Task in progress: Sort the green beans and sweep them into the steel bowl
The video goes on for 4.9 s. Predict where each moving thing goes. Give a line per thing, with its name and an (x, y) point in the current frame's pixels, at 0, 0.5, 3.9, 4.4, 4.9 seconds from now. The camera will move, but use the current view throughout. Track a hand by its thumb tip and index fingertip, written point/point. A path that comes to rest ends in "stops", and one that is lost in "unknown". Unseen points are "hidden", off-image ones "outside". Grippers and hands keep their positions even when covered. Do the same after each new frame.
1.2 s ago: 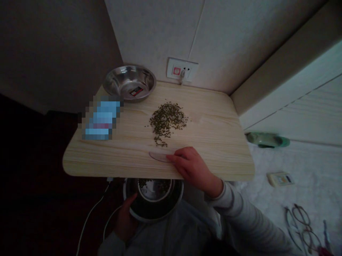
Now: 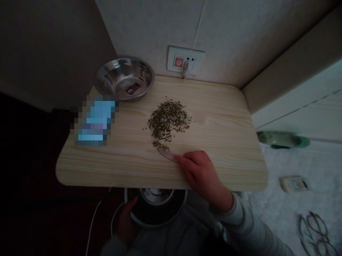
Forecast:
clear plastic protractor scraper: (169, 155) (179, 148) (191, 163) (191, 180) (164, 146)
left hand: (135, 205)/(132, 197) (138, 210)/(133, 200) (141, 210)/(135, 201) stops
right hand: (183, 166)/(174, 158) (193, 161)/(185, 153) (199, 181)/(192, 162) (205, 190)/(195, 181) (176, 156)/(164, 148)

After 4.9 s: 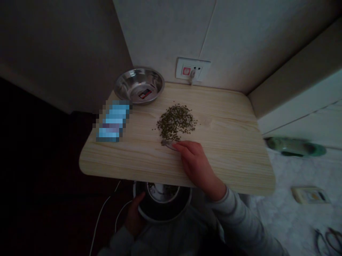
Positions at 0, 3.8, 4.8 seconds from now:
clear plastic protractor scraper: (171, 145) (172, 149) (170, 153)

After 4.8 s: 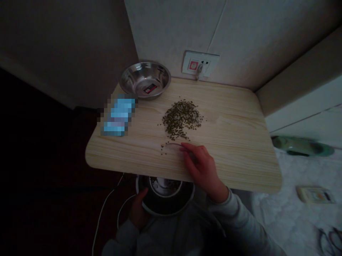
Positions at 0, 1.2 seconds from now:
clear plastic protractor scraper: (176, 148) (162, 148)
right hand: (186, 156)/(180, 145) (172, 151)/(163, 143)

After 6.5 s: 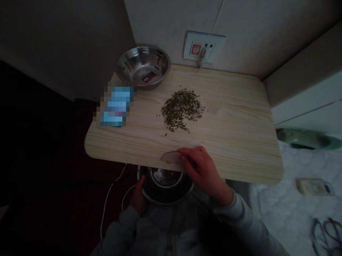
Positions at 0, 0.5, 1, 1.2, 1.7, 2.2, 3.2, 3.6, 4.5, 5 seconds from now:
clear plastic protractor scraper: (173, 157) (171, 154) (198, 143) (209, 136) (205, 132) (210, 126) (181, 131) (172, 133) (174, 141) (171, 141)
right hand: (184, 160)/(177, 152) (182, 163)/(177, 152) (203, 152)/(204, 143) (216, 144)/(217, 134) (215, 141)/(214, 130) (219, 133)/(216, 124) (188, 138)/(179, 134) (182, 138)/(175, 135) (185, 149)/(178, 144) (183, 150)/(176, 146)

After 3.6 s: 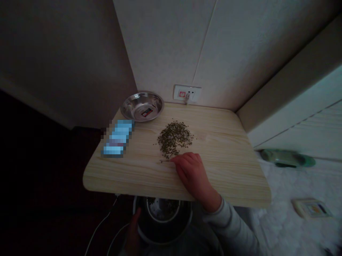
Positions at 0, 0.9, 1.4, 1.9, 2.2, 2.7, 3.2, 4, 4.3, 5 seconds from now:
clear plastic protractor scraper: (168, 161) (171, 169) (167, 169) (170, 170) (169, 169) (172, 170) (171, 170) (179, 173) (188, 170) (170, 175)
right hand: (177, 165)/(171, 163) (181, 175)/(174, 171) (179, 177)/(172, 173) (180, 176)/(174, 169) (179, 171)/(174, 163) (181, 172)/(175, 165) (181, 172)/(176, 166) (186, 180)/(185, 172) (196, 176)/(195, 168) (179, 175)/(175, 170)

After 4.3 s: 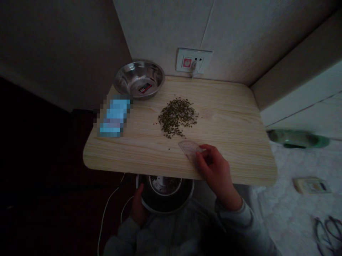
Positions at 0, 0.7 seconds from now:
clear plastic protractor scraper: (191, 149) (172, 155)
right hand: (199, 155)/(199, 148) (181, 155)/(176, 149)

